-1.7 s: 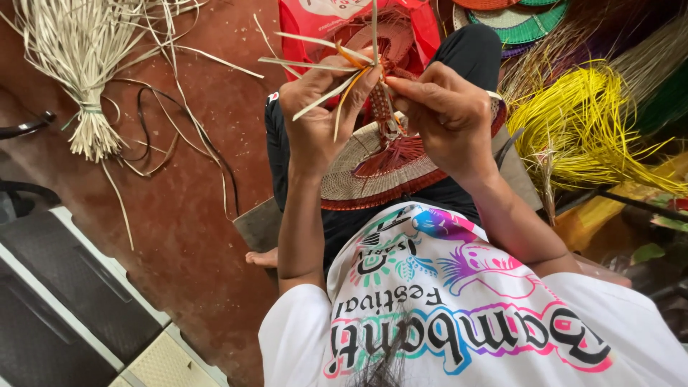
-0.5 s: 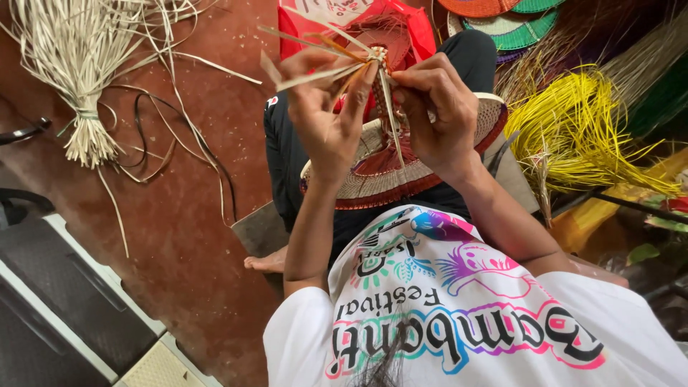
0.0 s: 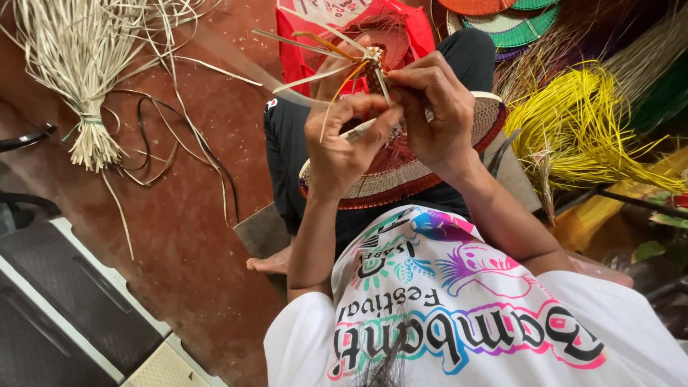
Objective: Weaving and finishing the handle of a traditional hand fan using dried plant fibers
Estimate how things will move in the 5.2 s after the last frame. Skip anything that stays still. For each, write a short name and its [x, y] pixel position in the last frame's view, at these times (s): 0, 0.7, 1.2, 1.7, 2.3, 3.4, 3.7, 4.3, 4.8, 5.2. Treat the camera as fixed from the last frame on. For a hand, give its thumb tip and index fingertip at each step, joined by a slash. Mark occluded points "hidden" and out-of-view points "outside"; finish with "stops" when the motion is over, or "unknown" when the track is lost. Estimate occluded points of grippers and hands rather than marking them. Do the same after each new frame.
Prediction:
left hand: [394, 117]/[386, 106] [367, 82]/[357, 81] [366, 76]/[356, 73] [369, 75]/[359, 74] [377, 77]/[365, 65] [389, 86]/[377, 75] [391, 90]/[380, 74] [382, 74]/[373, 63] [386, 78]/[372, 52] [380, 71]/[374, 57]
right hand: [395, 88]/[390, 79] [393, 86]/[389, 83] [393, 87]/[389, 84] [394, 92]/[389, 89] [398, 98]/[400, 93] [385, 105]/[402, 85] [390, 91]/[403, 90] [401, 125]/[398, 122] [398, 139]/[402, 137] [409, 103]/[395, 81]

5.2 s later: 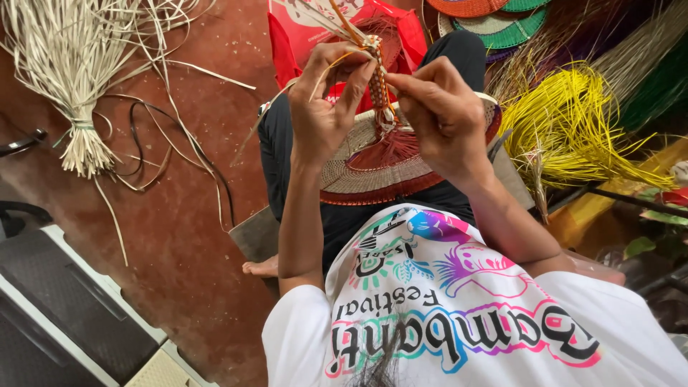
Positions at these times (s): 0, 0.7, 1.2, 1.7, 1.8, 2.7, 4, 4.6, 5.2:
cream and orange woven hand fan: [388, 140] [390, 141] [388, 149] [388, 149] [389, 148] [397, 151] [391, 146] stops
left hand: [372, 71]/[366, 57] [380, 77]/[369, 66] [376, 90]/[360, 79] [373, 91]/[359, 79] [369, 94]/[355, 82] [398, 138]/[384, 127] [381, 95]/[367, 86] [362, 83]/[351, 82] [373, 87]/[362, 73]
right hand: [401, 102]/[387, 80] [400, 97]/[391, 78] [395, 102]/[393, 89] [396, 95]/[393, 90] [396, 96]/[391, 88] [391, 84]/[383, 77] [382, 105]/[376, 95] [388, 87]/[380, 85] [395, 84]/[386, 84]

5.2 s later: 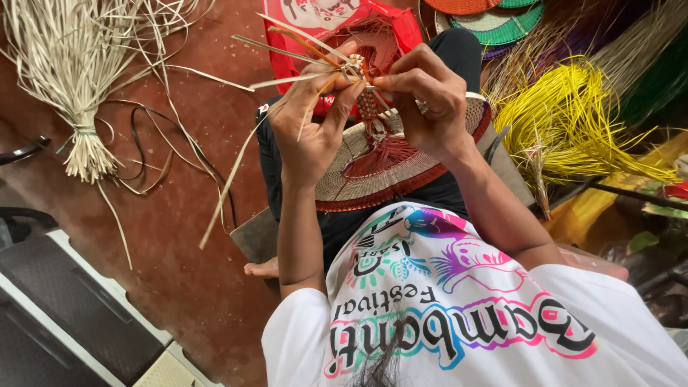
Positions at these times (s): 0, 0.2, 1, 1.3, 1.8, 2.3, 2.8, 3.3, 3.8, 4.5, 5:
cream and orange woven hand fan: [382, 147] [381, 147] [375, 159] [371, 156] [371, 154] [366, 163] [368, 169] [362, 174] [376, 176] [373, 169] [361, 176]
left hand: [363, 90]/[351, 77] [361, 90]/[351, 76] [370, 91]/[360, 89] [354, 73]/[316, 58] [333, 81]/[333, 65] [329, 102]/[325, 94] [354, 119]/[349, 111] [361, 119]/[355, 115] [364, 114]/[356, 104] [318, 123]/[326, 96] [288, 152]/[298, 104]
right hand: [386, 86]/[376, 86] [386, 93]/[387, 84] [367, 113]/[372, 108] [369, 135]/[367, 135] [400, 136]/[392, 149] [403, 158]/[408, 172] outside [367, 71]/[348, 68] [360, 107]/[347, 108] [358, 96]/[357, 100] [331, 105]/[324, 113]

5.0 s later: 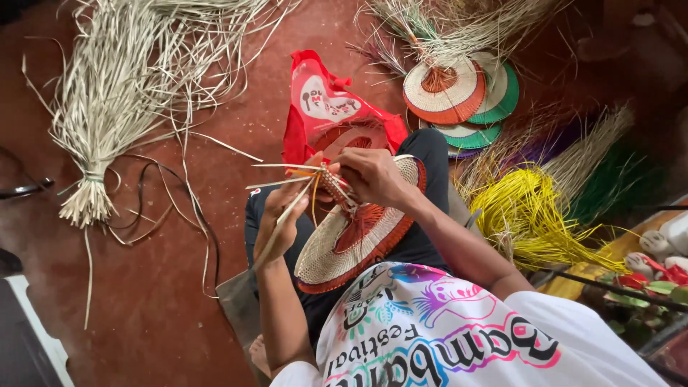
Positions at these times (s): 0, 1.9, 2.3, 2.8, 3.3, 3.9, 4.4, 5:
cream and orange woven hand fan: [360, 218] [320, 210] [322, 213] [317, 204] [324, 205] [329, 206] [327, 210] [325, 214]
left hand: [310, 192]/[323, 159] [287, 156]/[284, 145] [292, 161]/[290, 153] [300, 164]/[295, 153] [301, 160]/[304, 154] [308, 166]/[307, 157] [302, 162]/[308, 164] [317, 168]/[304, 193]

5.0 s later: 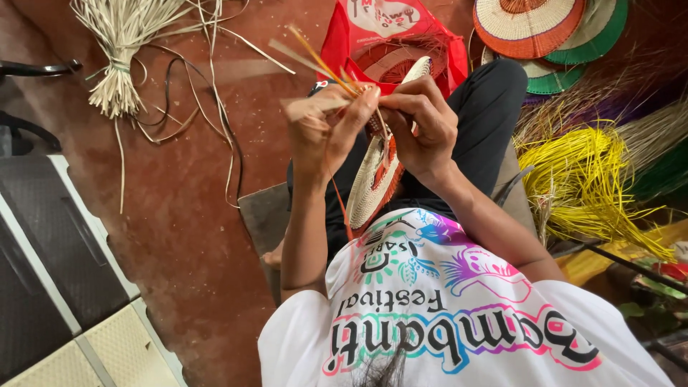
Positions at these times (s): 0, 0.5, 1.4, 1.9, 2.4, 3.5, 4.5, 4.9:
left hand: [382, 98]/[358, 127] [381, 113]/[380, 119] [372, 98]/[359, 95] [355, 82]/[348, 85] [357, 81]/[348, 84] [365, 94]/[356, 97] [367, 107]/[333, 92] [356, 98]/[348, 70]
right hand: [380, 104]/[377, 98] [381, 101]/[378, 95] [378, 105]/[381, 96] [385, 97]/[382, 95] [384, 97]/[382, 95] [365, 118]/[372, 97] [389, 140]/[389, 132] [370, 129]/[371, 123]

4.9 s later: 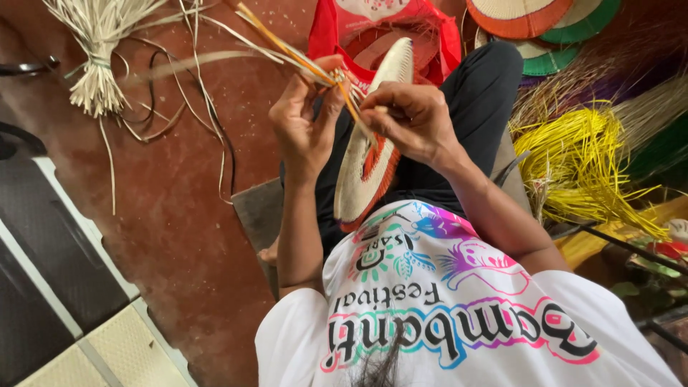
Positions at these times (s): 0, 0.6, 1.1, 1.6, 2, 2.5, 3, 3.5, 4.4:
cream and orange woven hand fan: [373, 140] [386, 140] [397, 141] [399, 142] [403, 142] [410, 149] [412, 139] [405, 138] [406, 138]
left hand: [348, 89]/[338, 60] [379, 66]/[379, 55] [387, 74]/[385, 51] [385, 71]/[385, 54] [398, 69]/[396, 57] [399, 71]/[398, 52] [396, 51]/[387, 62] [400, 85]/[396, 79] [388, 49]/[381, 47]
right hand: [364, 121]/[365, 115] [384, 94]/[394, 100] [421, 103]/[411, 96] [402, 95]/[396, 75] [408, 91]/[400, 74] [412, 85]/[419, 80] [411, 69]/[421, 63] [396, 65]/[405, 60] [401, 63]/[407, 63]

